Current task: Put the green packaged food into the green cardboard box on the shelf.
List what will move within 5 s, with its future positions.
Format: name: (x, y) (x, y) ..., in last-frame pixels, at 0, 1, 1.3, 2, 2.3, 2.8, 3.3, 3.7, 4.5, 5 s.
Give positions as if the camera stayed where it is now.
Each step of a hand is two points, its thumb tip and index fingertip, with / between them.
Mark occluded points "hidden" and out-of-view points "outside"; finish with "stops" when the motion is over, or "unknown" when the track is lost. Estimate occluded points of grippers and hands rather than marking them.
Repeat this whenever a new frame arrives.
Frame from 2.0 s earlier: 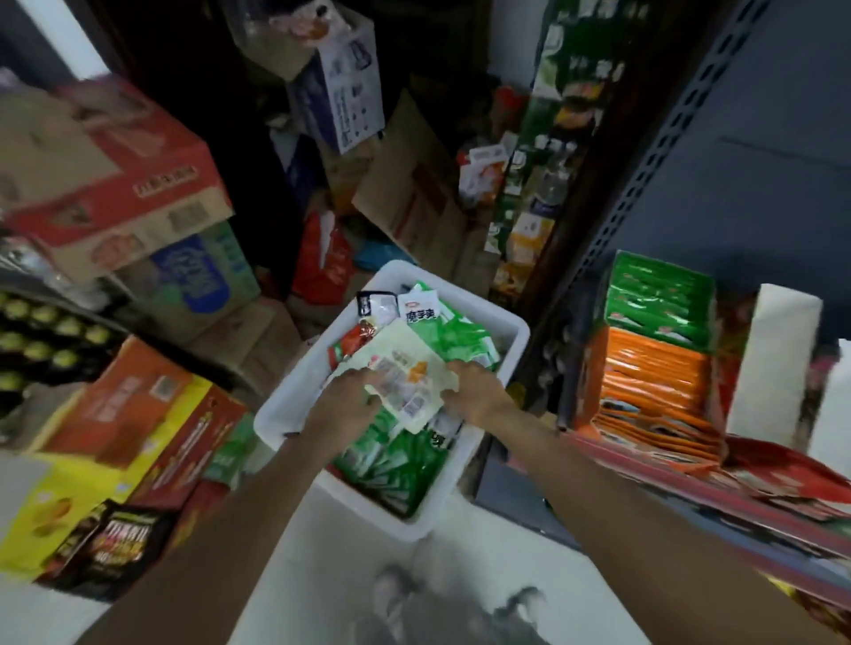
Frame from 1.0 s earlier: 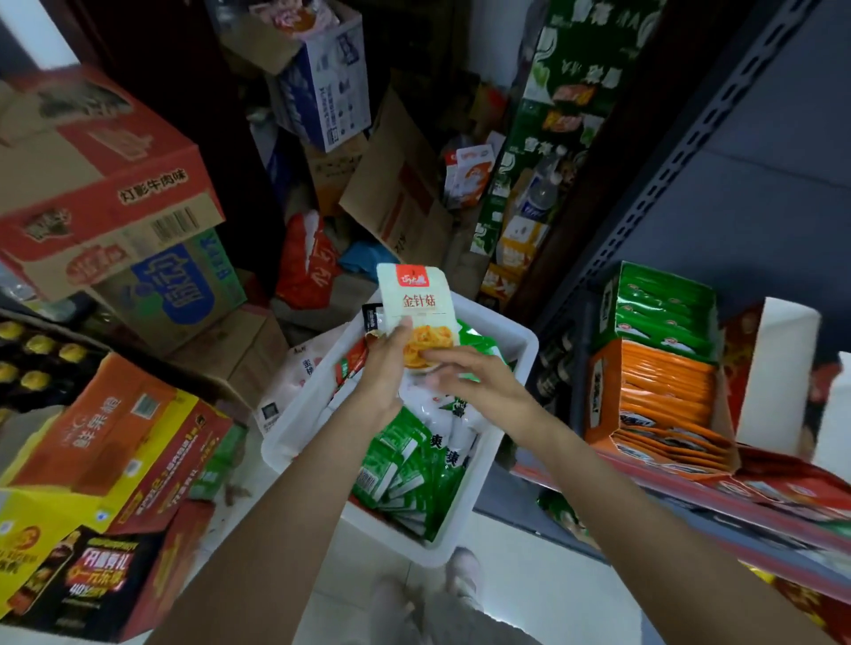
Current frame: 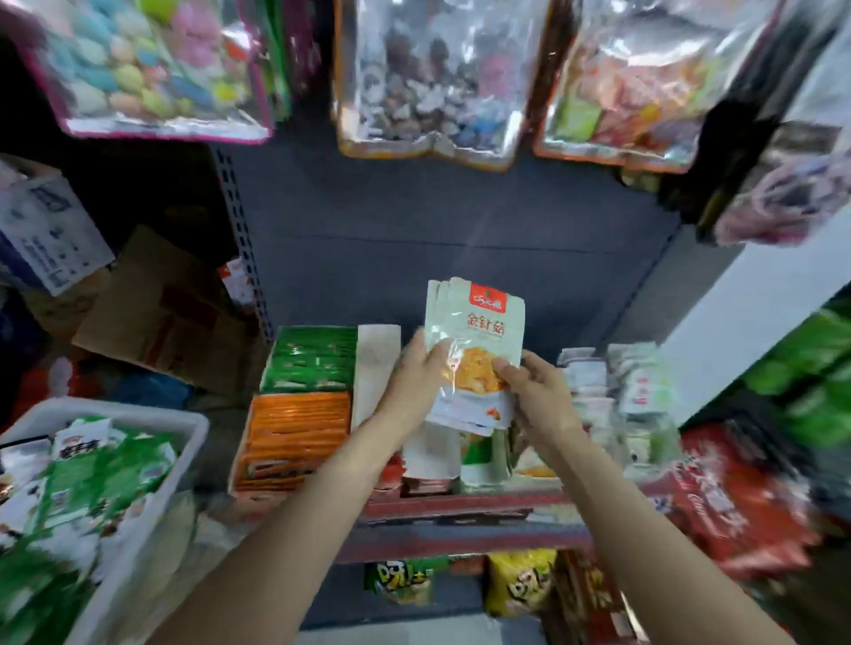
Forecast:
pale enoki mushroom snack packets: (475, 354) (569, 342) (566, 357) (561, 364) (558, 361) (552, 388) stops
left hand: (448, 337)/(457, 322) (535, 422)/(538, 408) (540, 419)/(538, 406) (508, 383)/(511, 365) (516, 377)/(509, 350) (518, 382)/(535, 351) (482, 367)/(486, 355) (161, 459)/(162, 473) (58, 508)/(92, 471) (69, 493)/(15, 477)
right hand: (492, 361)/(487, 358) (582, 359)/(566, 346) (579, 371)/(571, 356) (577, 368)/(581, 370) (575, 368)/(570, 353) (572, 371)/(558, 372) (516, 371)/(501, 359) (226, 442)/(207, 440) (102, 496)/(140, 436) (108, 456)/(161, 435)

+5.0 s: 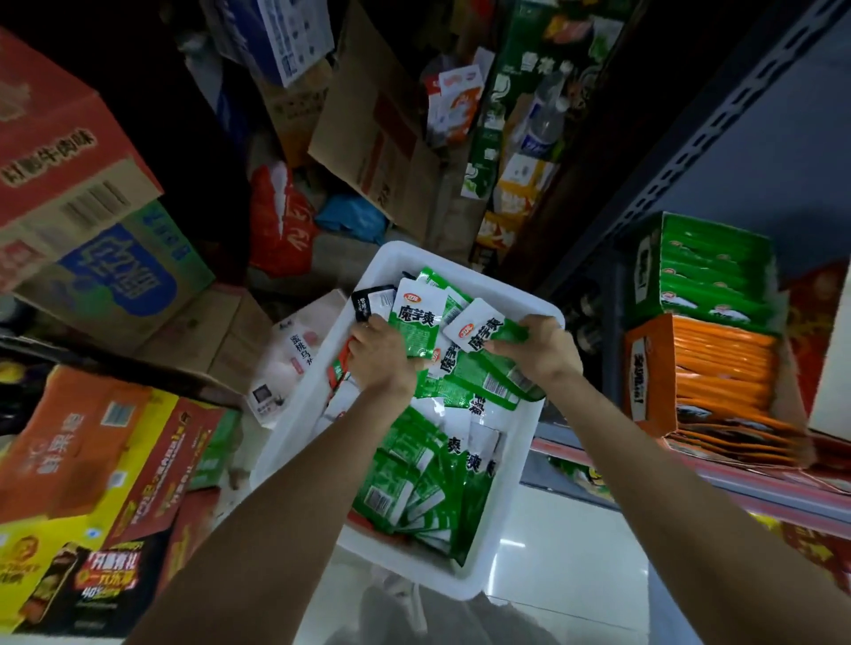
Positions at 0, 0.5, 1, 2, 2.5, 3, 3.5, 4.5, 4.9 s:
bunch of green-and-white konjac snack packets: (455, 335) (522, 318) outside outside outside outside outside stops
bunch of green-and-white konjac snack packets: hidden (431, 313) (431, 313) (431, 313) (431, 313) (431, 313) (431, 313) (458, 325) (468, 312)
left hand: (429, 360)/(377, 327) (477, 310)/(459, 280) outside outside outside outside outside (419, 359)/(414, 316) (434, 319)/(417, 318)
right hand: (483, 339)/(517, 323) (567, 325)/(557, 324) outside outside outside outside outside (473, 330)/(494, 308) (497, 307)/(514, 310)

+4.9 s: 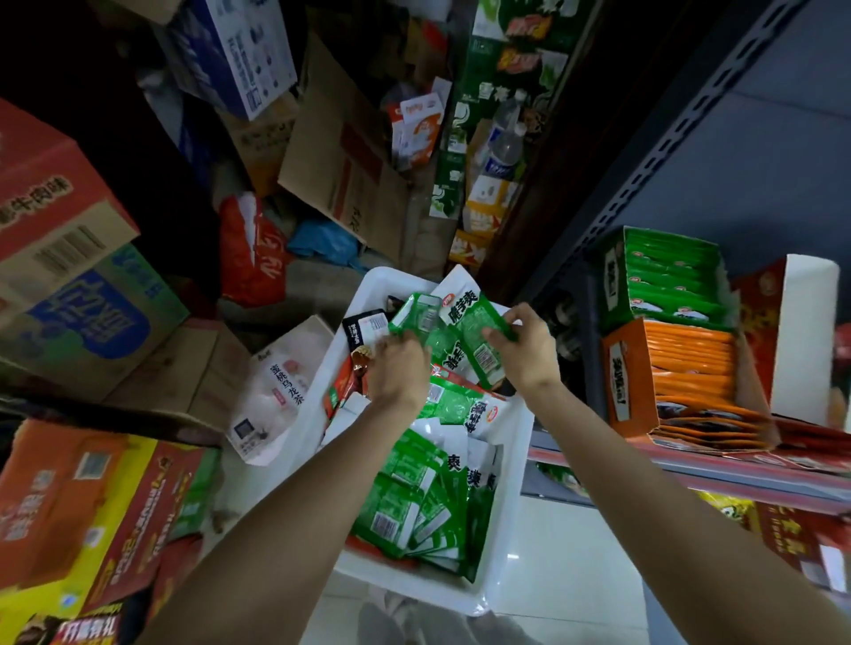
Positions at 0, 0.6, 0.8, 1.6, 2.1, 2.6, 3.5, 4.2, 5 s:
bunch of green-and-white konjac snack packets: (456, 330) (409, 331) (437, 327) outside outside outside outside stops
left hand: (425, 340)/(408, 340) (410, 323)/(420, 322) (436, 336)/(450, 317) outside outside outside outside (409, 405)/(390, 393) (384, 374)/(378, 374)
right hand: (486, 324)/(501, 326) (450, 364)/(419, 323) (489, 362)/(454, 324) outside outside outside outside (486, 400)/(486, 368) (449, 373)/(471, 348)

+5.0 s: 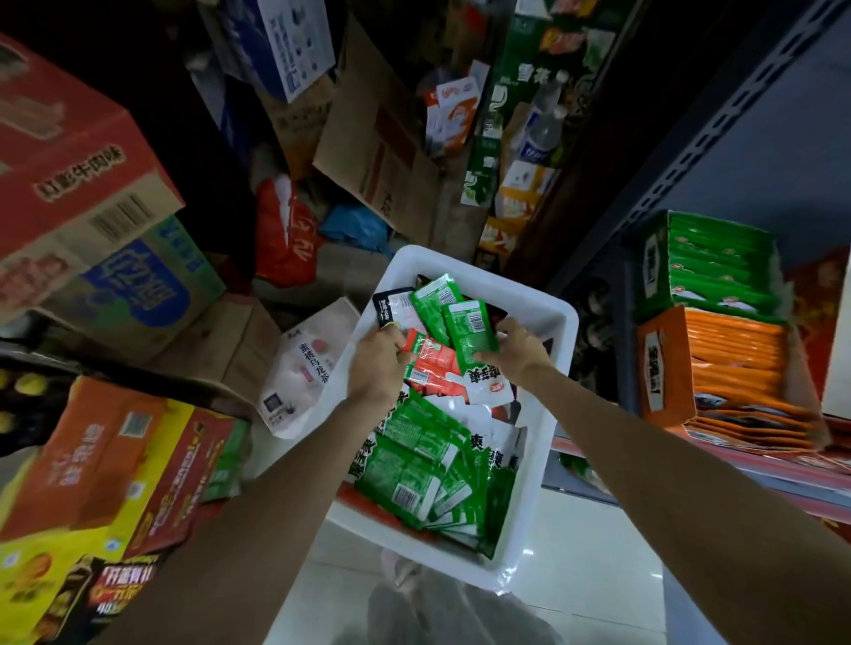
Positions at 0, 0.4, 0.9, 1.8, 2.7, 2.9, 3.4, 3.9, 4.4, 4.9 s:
bunch of green-and-white konjac snack packets: (463, 332) (495, 305) (602, 334) outside outside outside outside outside stops
left hand: (411, 351)/(405, 350) (399, 347)/(392, 331) (585, 328)/(601, 326) outside outside outside outside outside (526, 359)/(512, 364) (393, 397)/(382, 337)
right hand: (475, 354)/(499, 330) (504, 323)/(516, 318) (657, 341)/(642, 307) outside outside outside outside outside (625, 375)/(602, 366) (432, 407)/(457, 342)

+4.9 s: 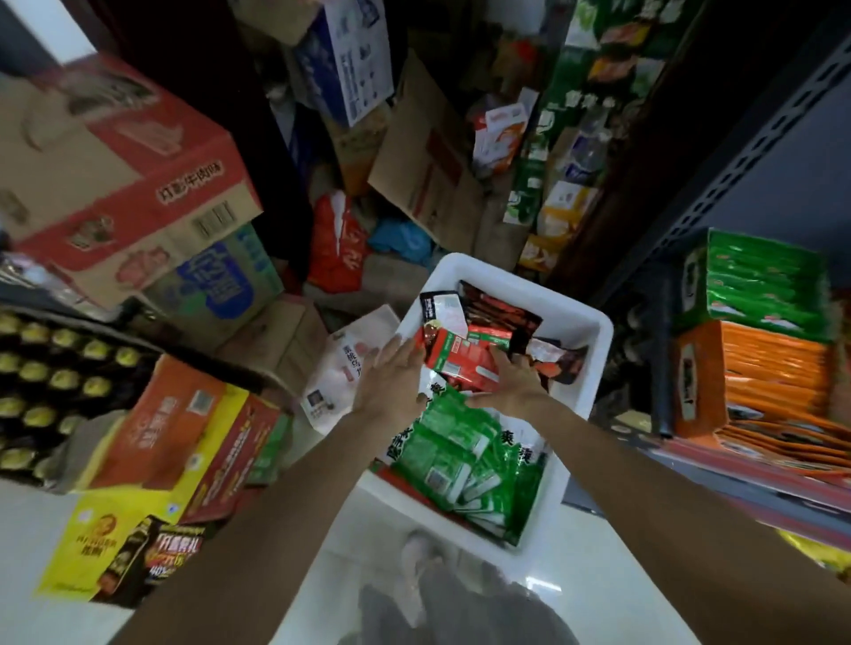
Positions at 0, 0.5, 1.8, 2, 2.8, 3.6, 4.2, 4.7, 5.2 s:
bunch of green-and-white konjac snack packets: (445, 446) (451, 437) (706, 308) outside outside outside outside hidden hidden
left hand: (430, 388)/(423, 333) (443, 435)/(450, 363) (729, 280)/(737, 309) outside outside outside outside outside (544, 389)/(537, 391)
right hand: (465, 402)/(493, 345) (502, 390)/(520, 354) (681, 389)/(700, 312) outside outside outside outside outside (635, 414)/(606, 399)

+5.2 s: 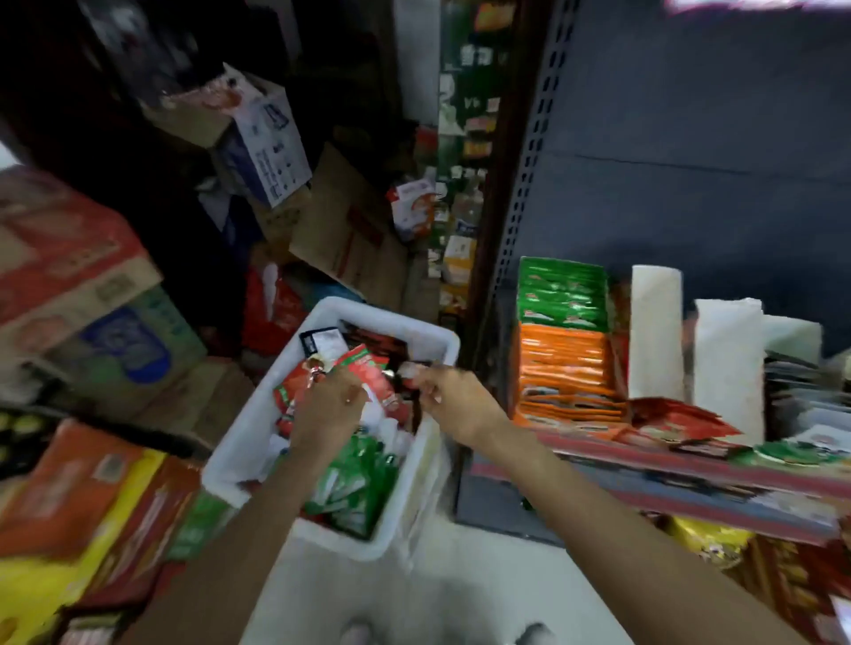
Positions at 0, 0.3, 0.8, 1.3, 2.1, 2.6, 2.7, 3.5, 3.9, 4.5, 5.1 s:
bunch of green-and-white konjac snack packets: (354, 468) (354, 468) (327, 458) (362, 406) (565, 348) outside outside (850, 327) (842, 328) (818, 332) hidden
left hand: (359, 386)/(358, 390) (282, 455)/(284, 425) (307, 487)/(304, 433) (330, 424)/(303, 443) (547, 354)/(546, 319) (812, 323)/(776, 310) (826, 325)/(797, 302) (797, 320)/(792, 311) (787, 328)/(791, 313) (423, 373)/(418, 367) (304, 489)/(309, 441)
right hand: (427, 395)/(412, 389) (342, 436)/(365, 403) (325, 450)/(346, 447) (379, 402)/(386, 401) (576, 321)/(548, 327) (823, 317)/(830, 303) (849, 316)/(850, 299) (840, 333)/(834, 316) (814, 333)/(807, 322) (475, 384)/(456, 365) (364, 464)/(393, 419)

